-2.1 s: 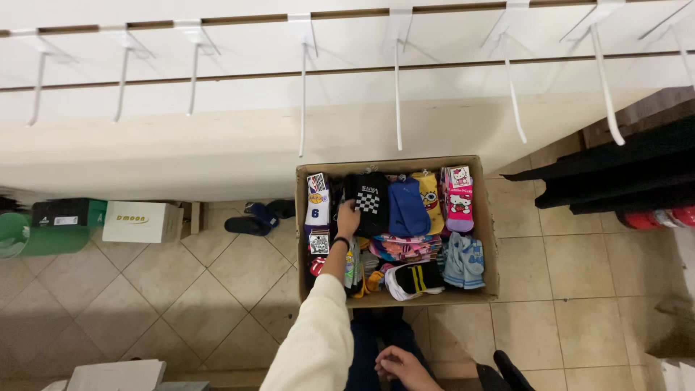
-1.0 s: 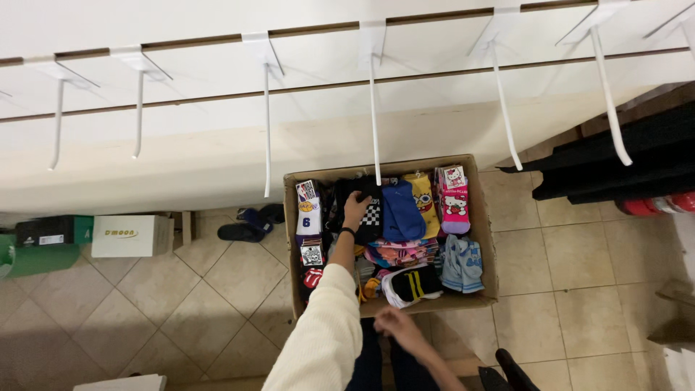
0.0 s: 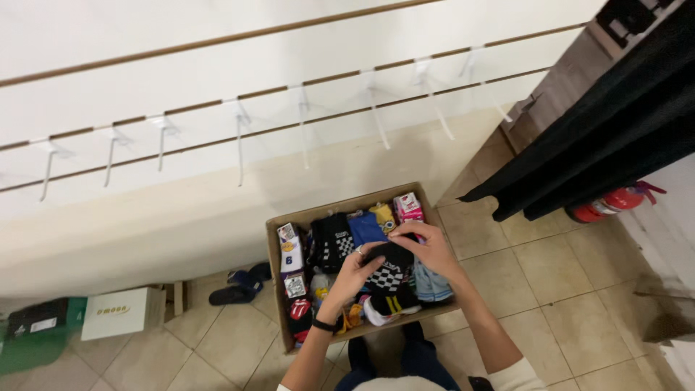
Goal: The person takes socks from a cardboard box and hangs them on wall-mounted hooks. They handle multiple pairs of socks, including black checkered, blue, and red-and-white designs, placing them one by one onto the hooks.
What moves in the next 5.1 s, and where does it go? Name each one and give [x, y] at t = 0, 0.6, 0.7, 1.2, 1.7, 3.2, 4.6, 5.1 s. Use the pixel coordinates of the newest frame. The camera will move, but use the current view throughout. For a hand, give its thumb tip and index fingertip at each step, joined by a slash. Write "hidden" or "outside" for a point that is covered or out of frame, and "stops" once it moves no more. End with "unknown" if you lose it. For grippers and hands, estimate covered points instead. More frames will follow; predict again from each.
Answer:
black checkered Vans socks: [388, 269] [506, 180] [508, 177] [478, 145] [457, 123] [446, 119] stops
black checkered Vans socks: [336, 240] [336, 240] [336, 240] [336, 240] [336, 240] [335, 236] [498, 195] [509, 186]
left hand: [383, 257]/[389, 243] [505, 165]/[500, 155] [504, 160]/[500, 149] [474, 134]/[467, 125] [451, 129]/[437, 129] [345, 236]/[333, 232] [506, 166]/[479, 191] [511, 148]/[496, 174]
right hand: [392, 239]/[391, 232] [514, 131]/[509, 132] [512, 126]/[507, 127] [488, 98]/[484, 99] [475, 77]/[478, 77] [363, 330]/[362, 334] [505, 163]/[506, 147] [514, 145]/[509, 140]

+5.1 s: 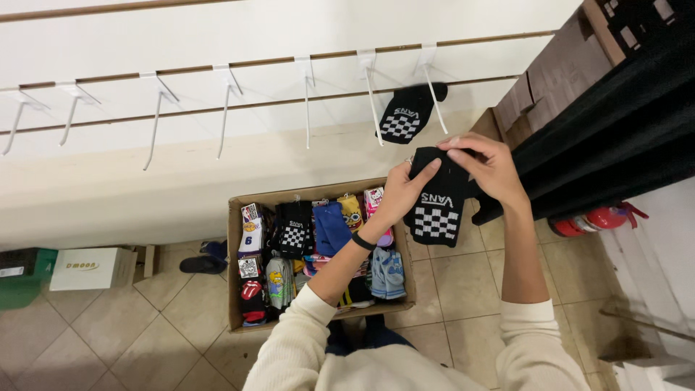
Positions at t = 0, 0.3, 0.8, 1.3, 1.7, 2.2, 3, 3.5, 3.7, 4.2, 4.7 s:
black checkered Vans socks: [439, 199] [442, 197] [427, 158] [413, 125] stops
black checkered Vans socks: [294, 229] [294, 229] [294, 229] [294, 229] [294, 229] [294, 229] [303, 234] [348, 253] [369, 249] [422, 220] [441, 193]
left hand: [443, 159]/[426, 184] [447, 159]/[431, 185] [432, 138]/[424, 143] [403, 134]/[391, 128] [334, 252]/[332, 246] [291, 240]/[280, 232] [297, 252]/[290, 246] [342, 270]/[333, 260] [362, 264]/[351, 254] [410, 236]/[400, 222] [433, 213]/[420, 201]
right hand: [446, 156]/[442, 150] [445, 145]/[442, 145] [432, 114]/[432, 114] [423, 82]/[424, 83] [418, 174]/[423, 169] [290, 329]/[289, 330] [327, 239]/[329, 239] [355, 217]/[353, 208] [372, 218]/[374, 206] [424, 185]/[426, 180] [450, 137]/[449, 135]

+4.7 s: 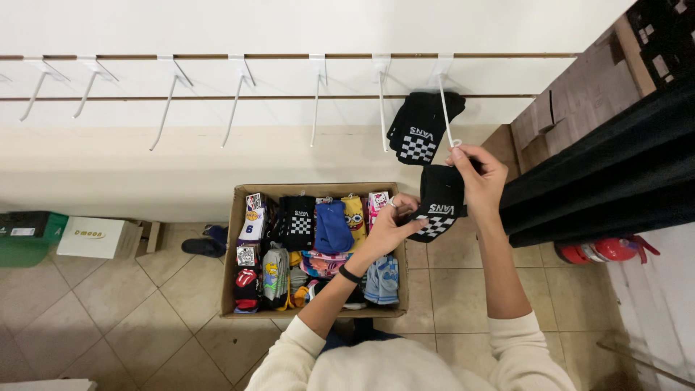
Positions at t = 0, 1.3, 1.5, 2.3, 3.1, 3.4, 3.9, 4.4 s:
black checkered Vans socks: [439, 204] [425, 139] [424, 137] [422, 150] stops
black checkered Vans socks: [299, 220] [299, 220] [299, 220] [299, 220] [297, 221] [295, 222] [335, 250] [414, 247]
left hand: [427, 223]/[416, 210] [415, 149]/[410, 140] [417, 146]/[405, 154] [293, 240]/[289, 235] [300, 229]/[295, 227] [294, 229]/[290, 224] [323, 263]/[318, 252] [400, 255]/[399, 234]
right hand: [452, 149]/[451, 147] [439, 89]/[441, 89] [439, 91]/[443, 91] [304, 300]/[302, 295] [309, 248]/[311, 241] [306, 214]/[323, 210] [340, 218]/[340, 211] [424, 213]/[420, 209]

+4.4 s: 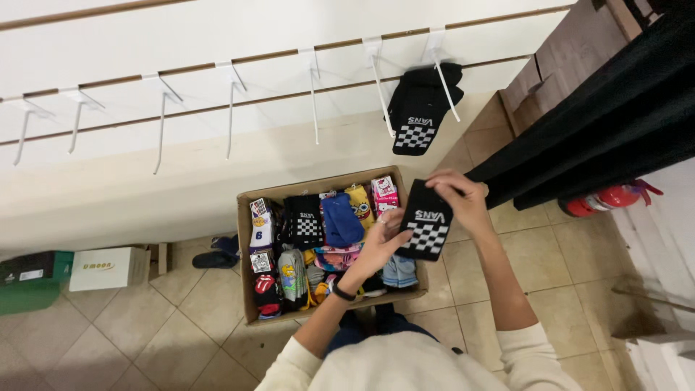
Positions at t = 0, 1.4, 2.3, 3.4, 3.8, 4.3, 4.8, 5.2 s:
black checkered Vans socks: [427, 222] [430, 128] [421, 125] stops
black checkered Vans socks: [305, 219] [305, 219] [305, 219] [304, 220] [310, 230] [352, 247] [392, 253] [426, 225]
left hand: [415, 232]/[410, 212] [421, 127]/[414, 117] [385, 184]/[376, 175] [312, 226]/[305, 226] [310, 236]/[302, 223] [348, 254]/[343, 228] [386, 257]/[385, 232] [420, 236]/[419, 213]
right hand: [433, 186]/[428, 183] [444, 72]/[444, 69] [438, 156]/[443, 149] [328, 261]/[324, 258] [332, 229]/[338, 222] [356, 217]/[353, 199] [392, 226]/[386, 220] [438, 179]/[435, 180]

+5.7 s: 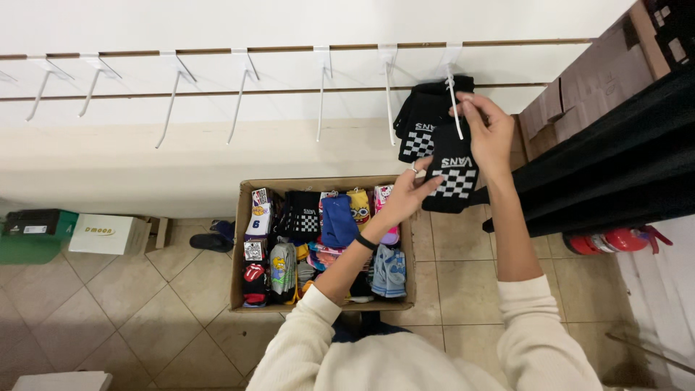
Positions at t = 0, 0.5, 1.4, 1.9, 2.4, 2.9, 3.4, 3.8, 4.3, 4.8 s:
black checkered Vans socks: [453, 168] [436, 159] [426, 149] stops
black checkered Vans socks: [305, 216] [305, 216] [305, 216] [305, 216] [304, 216] [309, 220] [338, 245] [387, 240] [435, 223] [452, 193]
left hand: [443, 179]/[444, 156] [427, 167]/[425, 146] [358, 215]/[356, 213] [298, 236]/[296, 229] [307, 231]/[294, 226] [308, 223]/[302, 218] [330, 266]/[329, 239] [375, 260]/[378, 230] [418, 240]/[422, 211] [434, 219]/[436, 192]
right hand: [466, 101]/[459, 94] [454, 89]/[453, 87] [382, 226]/[384, 221] [299, 296]/[296, 297] [302, 286]/[298, 287] [320, 269]/[318, 266] [350, 203]/[357, 184] [399, 190]/[398, 181] [467, 179]/[459, 164] [476, 137]/[476, 133]

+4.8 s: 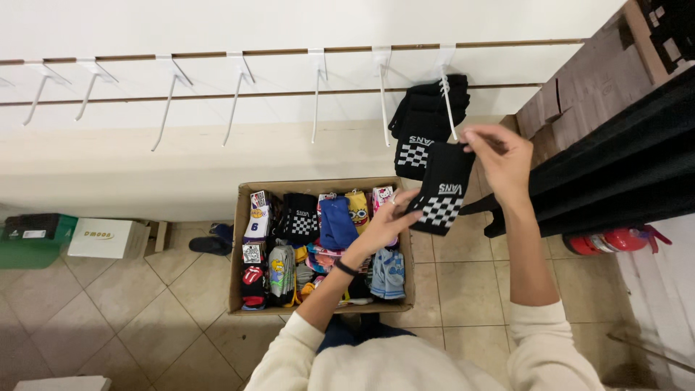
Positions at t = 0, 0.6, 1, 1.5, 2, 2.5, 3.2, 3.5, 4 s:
black checkered Vans socks: [443, 190] [429, 152] [426, 151] [425, 160] stops
black checkered Vans socks: [302, 217] [302, 217] [302, 217] [302, 217] [302, 217] [300, 219] [344, 246] [377, 243] [450, 192]
left hand: [425, 217]/[428, 189] [411, 171]/[407, 152] [400, 175]/[392, 167] [307, 241]/[308, 235] [303, 232]/[295, 223] [306, 227]/[297, 224] [339, 260]/[332, 241] [366, 257]/[364, 224] [431, 209]/[429, 179]
right hand: [465, 133]/[465, 128] [448, 95]/[449, 88] [448, 123]/[454, 111] [337, 269]/[338, 260] [325, 280]/[323, 271] [330, 268]/[329, 263] [357, 208]/[358, 197] [384, 213]/[383, 205] [470, 130]/[465, 133]

